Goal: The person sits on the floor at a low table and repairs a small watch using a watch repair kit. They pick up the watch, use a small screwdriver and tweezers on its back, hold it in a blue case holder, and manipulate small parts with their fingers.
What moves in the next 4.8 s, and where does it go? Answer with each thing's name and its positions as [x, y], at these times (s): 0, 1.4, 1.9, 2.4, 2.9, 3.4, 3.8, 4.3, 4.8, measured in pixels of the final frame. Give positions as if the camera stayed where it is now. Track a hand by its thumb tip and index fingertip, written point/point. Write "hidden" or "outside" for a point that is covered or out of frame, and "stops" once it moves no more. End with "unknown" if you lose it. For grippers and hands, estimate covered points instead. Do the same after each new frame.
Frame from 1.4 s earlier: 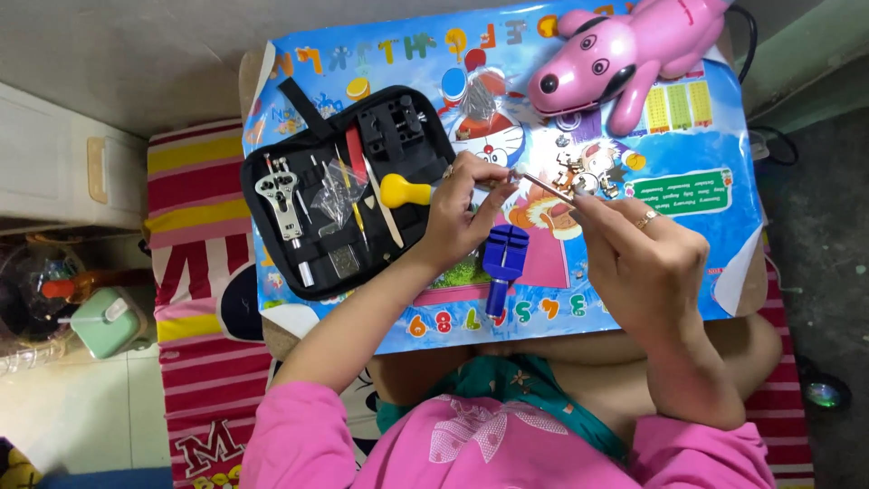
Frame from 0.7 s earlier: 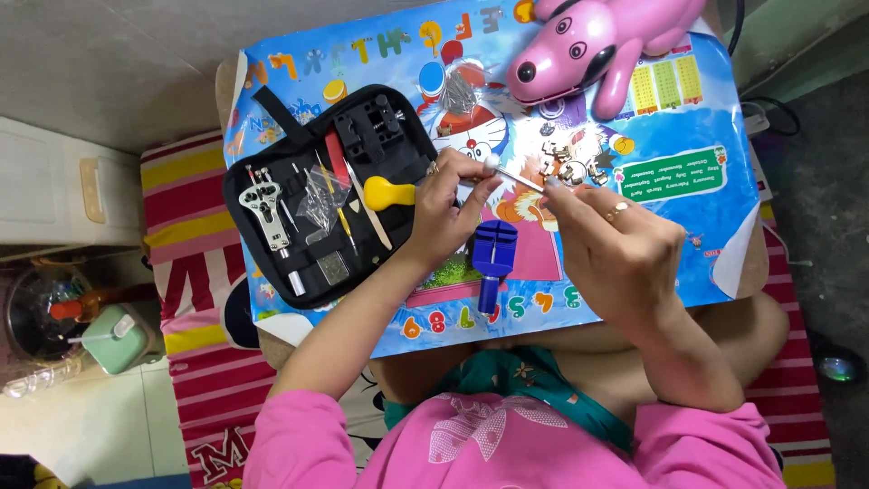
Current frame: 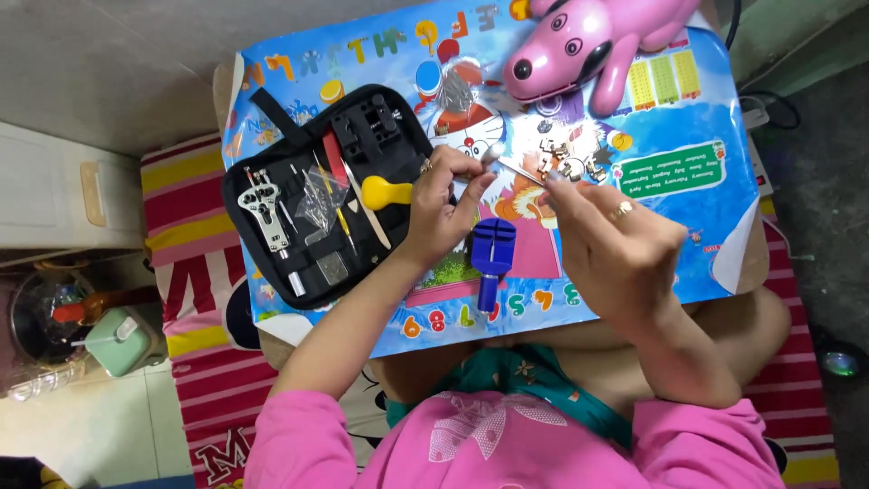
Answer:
small metal watch hammer: [530, 177] [586, 63] [498, 117] [496, 111] [480, 116] [513, 128] [572, 106] [569, 104] [567, 116]
small metal-band wristwatch: [475, 174] [493, 209] [488, 172] [469, 172] [471, 176] [480, 179] [477, 196] [479, 186] [470, 177]
left hand: [492, 177]/[481, 172] [523, 232]/[509, 190] [477, 160]/[488, 149] [486, 176]/[466, 121] [491, 176]/[488, 168] [497, 174]/[497, 171] [500, 180]/[480, 197] [500, 181]/[484, 178] [492, 171]/[477, 172]
right hand: [562, 195]/[553, 179] [545, 103]/[540, 118] [515, 157]/[508, 163] [504, 158]/[500, 141] [509, 149]/[490, 134] [502, 156]/[507, 149] [513, 150]/[519, 141] stops

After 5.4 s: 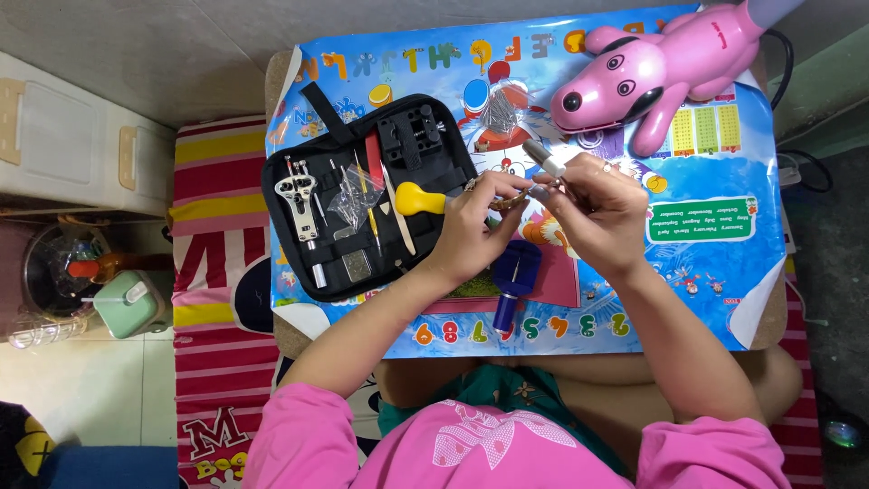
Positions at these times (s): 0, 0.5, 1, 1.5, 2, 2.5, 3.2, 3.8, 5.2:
small metal watch hammer: [555, 174] [542, 179] [554, 174] [542, 176] [533, 175] [530, 174] [596, 228] [575, 231] [556, 208]
right hand: [538, 182]/[538, 185] [539, 185]/[537, 192] [537, 183]/[539, 192] [539, 184]/[533, 188] [532, 189]/[527, 196] [523, 193]/[522, 196] [606, 257]/[603, 235] [598, 248]/[585, 239] [591, 215]/[570, 212]

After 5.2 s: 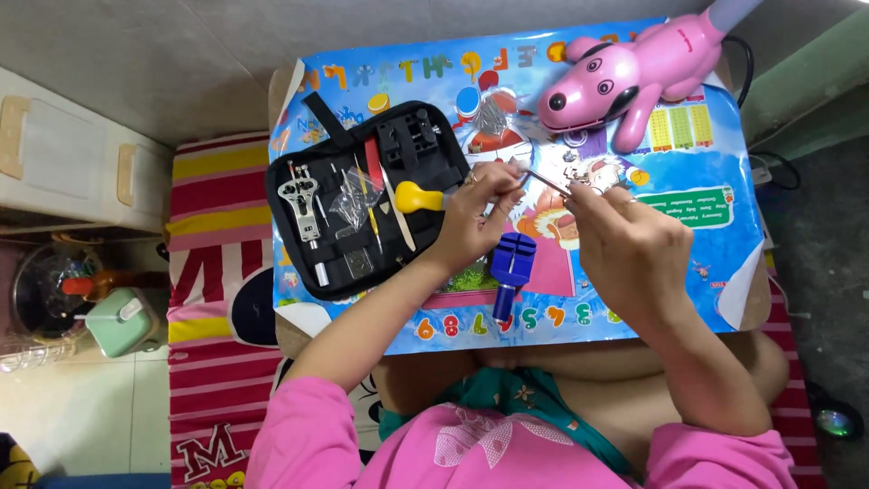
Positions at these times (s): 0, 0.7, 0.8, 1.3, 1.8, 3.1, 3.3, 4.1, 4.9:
small metal watch hammer: [554, 186] [598, 189] [578, 188] [583, 195] [590, 189] [532, 135] [516, 139] [577, 140] [564, 136]
small metal-band wristwatch: [504, 194] [510, 193] [509, 193] [511, 191] [509, 191] [496, 190] [500, 187] [507, 195] [542, 203]
left hand: [524, 189]/[521, 190] [523, 189]/[522, 194] [526, 192]/[524, 199] [527, 192]/[524, 194] [522, 188]/[522, 190] [523, 178]/[516, 179] [526, 186]/[516, 185] [525, 196]/[525, 186] [551, 214]/[546, 206]
right hand: [586, 190]/[567, 189] [608, 197]/[588, 185] [608, 197]/[586, 193] [606, 207]/[592, 197] [615, 200]/[599, 185] [520, 175]/[527, 151] [517, 167]/[512, 166] [565, 156]/[565, 152] [574, 157]/[569, 157]

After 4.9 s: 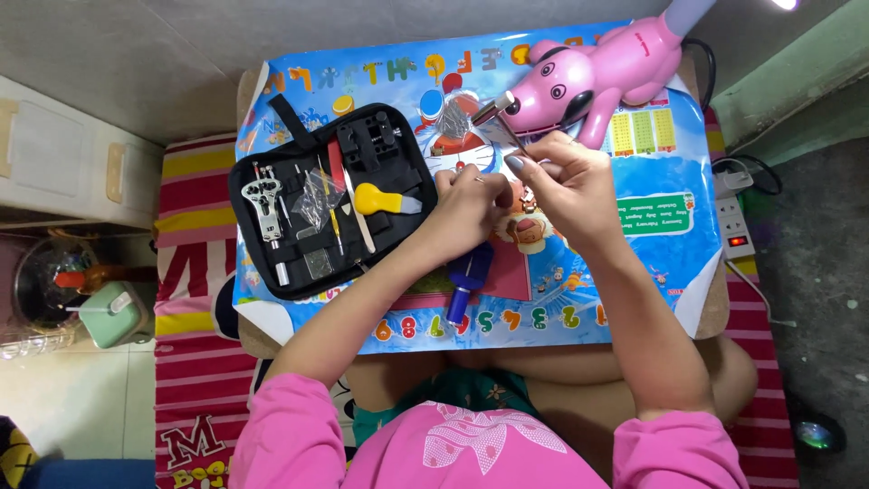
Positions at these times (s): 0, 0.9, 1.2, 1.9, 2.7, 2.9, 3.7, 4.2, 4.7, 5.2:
small metal watch hammer: [515, 137] [517, 130] [502, 148] [493, 173] [484, 190] stops
small metal-band wristwatch: [500, 204] [473, 176] [451, 192] [453, 195] [482, 226] [473, 219] [457, 232] [441, 241] [443, 229] [444, 216]
left hand: [509, 215]/[504, 207] [488, 182]/[490, 155] [456, 162]/[465, 151] [443, 154]/[452, 146] [478, 189]/[471, 192] [457, 172]/[444, 174] [444, 171]/[438, 173] [444, 192]/[435, 185] [460, 227]/[453, 218] [453, 218]/[443, 210]
right hand: [516, 159]/[511, 159] [504, 159]/[502, 167] [482, 182]/[484, 173] [493, 182]/[493, 168] [699, 195]/[700, 189] [633, 195]/[659, 179] [650, 195]/[673, 187] [666, 247]/[657, 220] [461, 211]/[439, 185] [473, 191]/[458, 182]

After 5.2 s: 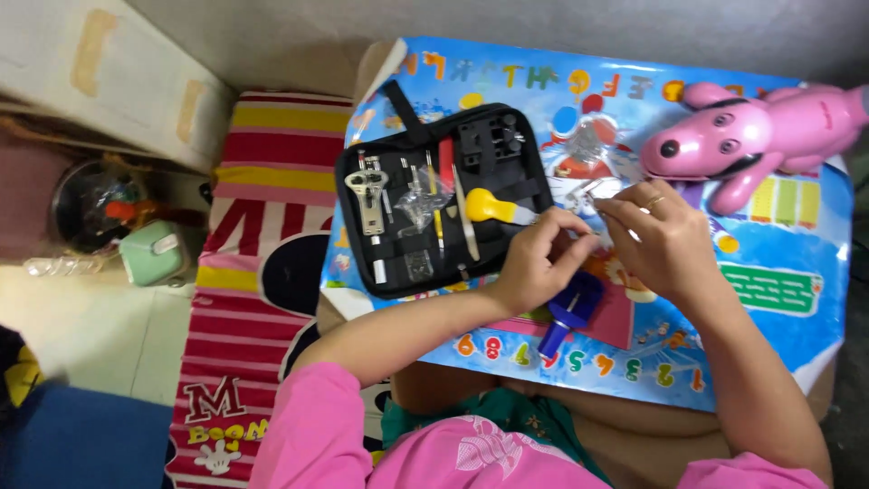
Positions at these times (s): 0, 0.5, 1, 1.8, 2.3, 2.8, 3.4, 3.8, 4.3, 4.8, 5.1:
small metal-band wristwatch: [581, 239] [605, 245] [613, 239] [613, 242] [598, 244] [601, 239] [599, 239] stops
left hand: [591, 243]/[584, 232] [607, 236]/[600, 235] [604, 234]/[599, 230] [603, 238]/[601, 227] [593, 243]/[594, 221] [598, 237]/[589, 219] [599, 240]/[586, 226] [585, 237]/[578, 216] [591, 242]/[582, 221] stops
right hand: [609, 216]/[598, 203] [625, 219]/[616, 217] [632, 226]/[617, 224] [628, 228]/[619, 224] [613, 237]/[605, 235] [617, 232]/[616, 229] [614, 237]/[612, 236] [628, 234]/[618, 224] [604, 252]/[629, 230] [600, 250]/[622, 237] [601, 249]/[621, 237]

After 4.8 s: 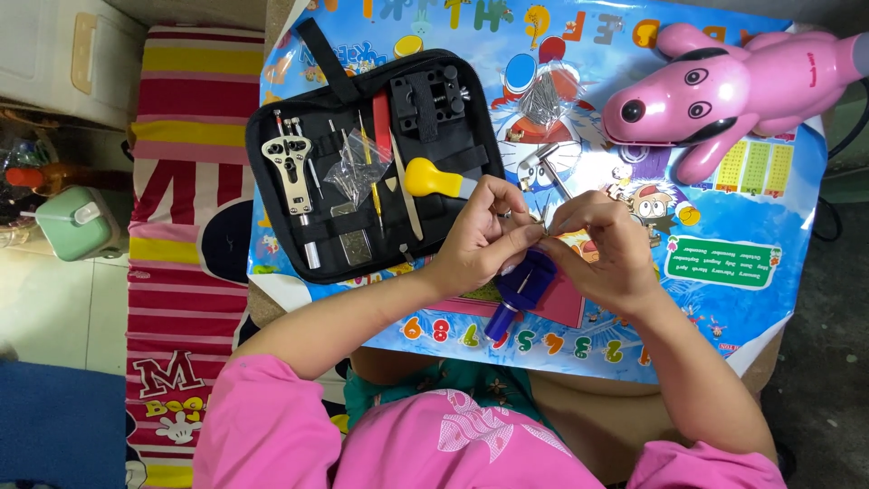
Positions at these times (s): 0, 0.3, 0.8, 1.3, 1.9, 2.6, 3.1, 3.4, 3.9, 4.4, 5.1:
small metal watch hammer: [555, 178] [555, 178] [555, 178] [555, 178] [557, 194] [622, 157] [558, 219] [590, 230] [541, 212] [548, 215] [567, 226]
small metal-band wristwatch: [539, 231] [537, 229] [536, 228] [533, 232] [524, 242] [520, 226] [518, 226] [517, 223] [517, 226] [515, 225] [512, 220]
left hand: [532, 229]/[519, 210] [530, 227]/[517, 210] [529, 226]/[514, 213] [531, 229]/[514, 208] [530, 221]/[526, 206] [522, 198]/[531, 177] [514, 190]/[529, 183] [512, 188]/[526, 183] [511, 184]/[527, 184] stops
right hand: [545, 237]/[566, 227] [546, 236]/[565, 225] [543, 233]/[557, 224] [621, 230]/[619, 216] [581, 218]/[569, 218] [625, 180]/[609, 170] [571, 232]/[552, 211] [585, 237]/[588, 222] [545, 229]/[541, 213] [558, 238]/[549, 209] [584, 247]/[585, 214]

